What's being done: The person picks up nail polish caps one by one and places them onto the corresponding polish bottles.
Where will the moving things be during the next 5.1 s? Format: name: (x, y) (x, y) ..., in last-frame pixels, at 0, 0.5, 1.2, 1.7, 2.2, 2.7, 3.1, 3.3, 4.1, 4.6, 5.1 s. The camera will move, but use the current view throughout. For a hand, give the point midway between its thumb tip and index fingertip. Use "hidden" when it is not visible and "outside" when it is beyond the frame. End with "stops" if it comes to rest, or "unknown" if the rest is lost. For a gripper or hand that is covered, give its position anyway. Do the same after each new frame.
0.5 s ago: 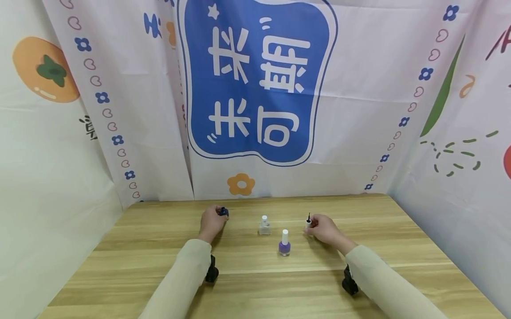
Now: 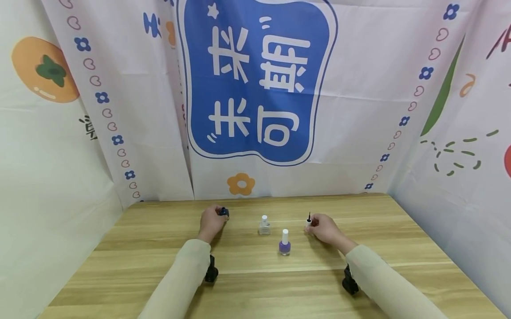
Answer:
dark blue nail polish bottle: (224, 213) (227, 211) (231, 208) (236, 213) (240, 218) (248, 224) (250, 229) (250, 231) (251, 233) (252, 236) (254, 237)
white nail polish cap with brush: (308, 225) (310, 221) (307, 214) (308, 210) (300, 209) (289, 214) (281, 219) (278, 220) (274, 223) (271, 223) (265, 222)
left hand: (218, 213) (221, 212) (225, 208) (229, 213) (234, 218) (242, 224) (245, 229) (246, 231) (247, 233) stops
right hand: (301, 227) (302, 223) (299, 217) (300, 213) (291, 212) (279, 217) (272, 222) (268, 223) (265, 226) (262, 226) (256, 225)

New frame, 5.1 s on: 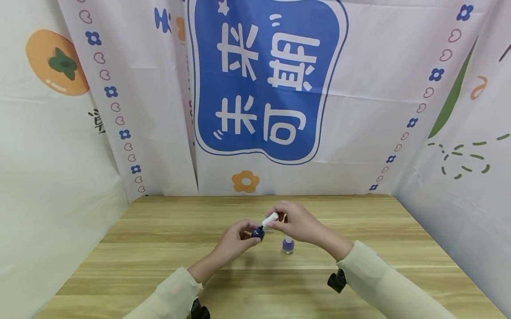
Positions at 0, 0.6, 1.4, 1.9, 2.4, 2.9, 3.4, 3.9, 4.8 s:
white nail polish cap with brush: (270, 220) (263, 221) stops
right hand: (260, 222) (252, 225) (252, 225) (249, 225) (250, 224) (251, 223) (248, 221) (248, 223) (248, 225)

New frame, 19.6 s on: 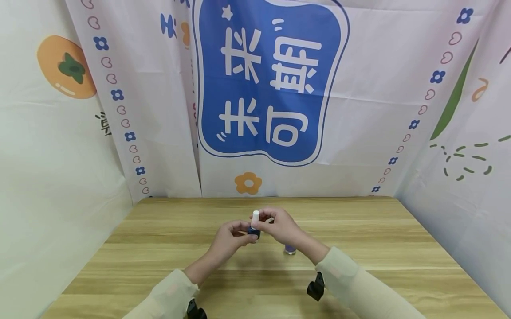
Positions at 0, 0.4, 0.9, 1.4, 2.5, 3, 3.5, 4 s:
dark blue nail polish bottle: (253, 233) (251, 231) (243, 231) (236, 232) (227, 234) stops
white nail polish cap with brush: (255, 218) (253, 217) (245, 218) (237, 219) (228, 221) stops
left hand: (249, 232) (246, 231) (238, 231) (231, 230) (221, 232) stops
right hand: (244, 221) (245, 221) (237, 221) (229, 221) (221, 223) stops

